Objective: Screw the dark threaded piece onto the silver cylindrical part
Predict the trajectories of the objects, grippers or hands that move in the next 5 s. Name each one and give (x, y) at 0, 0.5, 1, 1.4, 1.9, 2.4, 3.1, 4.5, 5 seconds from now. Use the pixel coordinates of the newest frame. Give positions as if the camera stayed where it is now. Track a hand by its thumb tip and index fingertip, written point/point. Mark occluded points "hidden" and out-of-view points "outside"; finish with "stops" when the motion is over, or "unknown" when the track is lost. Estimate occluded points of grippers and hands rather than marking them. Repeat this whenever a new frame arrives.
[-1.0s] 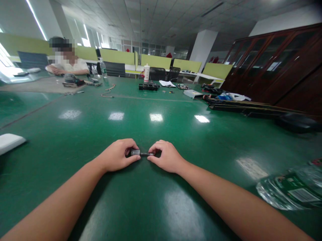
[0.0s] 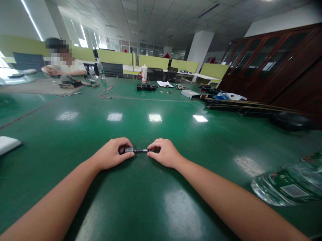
silver cylindrical part with black shaft: (130, 150) (132, 153) (134, 155) (135, 155) (136, 156) (136, 156) (135, 156) (134, 154) (131, 151)
dark threaded piece: (153, 150) (151, 152) (149, 155) (149, 156) (149, 156) (149, 156) (149, 157) (152, 155) (158, 149)
left hand: (134, 154)/(132, 152) (137, 158)/(135, 154) (139, 159)/(138, 155) (138, 161)/(139, 155) (138, 162)/(138, 156) (138, 162)/(138, 157) (138, 163)/(137, 158) (137, 160)/(136, 156) (135, 157)/(133, 153)
right hand: (148, 153)/(147, 151) (145, 156)/(143, 153) (143, 157)/(141, 156) (143, 160)/(141, 157) (144, 160)/(142, 157) (144, 161)/(142, 158) (144, 162)/(143, 158) (147, 159)/(146, 157) (154, 152)/(152, 150)

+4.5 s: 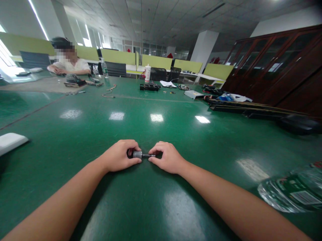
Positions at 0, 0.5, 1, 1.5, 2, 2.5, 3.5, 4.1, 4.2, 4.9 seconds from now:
silver cylindrical part with black shaft: (137, 154) (134, 151) (133, 150) (138, 154) (138, 154) (139, 155) (137, 154) (136, 153) (135, 152) (131, 148)
dark threaded piece: (155, 155) (161, 149) (159, 150) (153, 152) (151, 155) (152, 155) (153, 156) (154, 155) (154, 155) (158, 150)
left hand: (140, 160)/(139, 156) (138, 157)/(136, 153) (137, 156)/(135, 152) (140, 160)/(140, 154) (140, 160)/(141, 154) (142, 161)/(142, 156) (141, 159)/(141, 155) (140, 157)/(140, 153) (139, 157)/(140, 153) (135, 152)/(134, 148)
right hand: (150, 159)/(149, 157) (156, 152)/(155, 150) (154, 153)/(153, 151) (148, 158)/(144, 150) (146, 158)/(144, 155) (146, 160)/(144, 156) (147, 160)/(145, 157) (149, 158)/(147, 155) (149, 158)/(147, 156) (153, 153)/(152, 152)

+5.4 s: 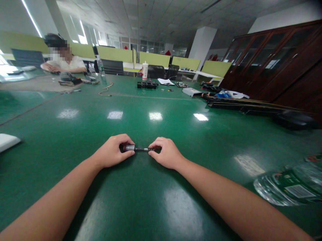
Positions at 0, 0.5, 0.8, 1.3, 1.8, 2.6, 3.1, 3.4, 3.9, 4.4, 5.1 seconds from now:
silver cylindrical part with black shaft: (130, 148) (135, 151) (136, 152) (137, 153) (137, 153) (136, 153) (135, 153) (134, 152) (133, 151) stops
dark threaded piece: (155, 149) (151, 151) (150, 153) (151, 154) (151, 154) (151, 153) (151, 153) (151, 153) (153, 153) (156, 148) (154, 150)
left hand: (134, 152)/(133, 148) (140, 155)/(139, 151) (139, 158)/(139, 152) (140, 159)/(140, 152) (140, 158)/(140, 152) (138, 158)/(139, 152) (137, 158)/(137, 153) (136, 157)/(137, 152) stops
right hand: (150, 152)/(149, 150) (146, 153)/(143, 152) (145, 158)/(143, 154) (145, 158)/(143, 155) (146, 157)/(144, 155) (146, 158)/(144, 155) (146, 158)/(145, 155) (146, 157)/(145, 154) (148, 156)/(146, 153) (152, 152)/(151, 150) (149, 154)/(146, 150)

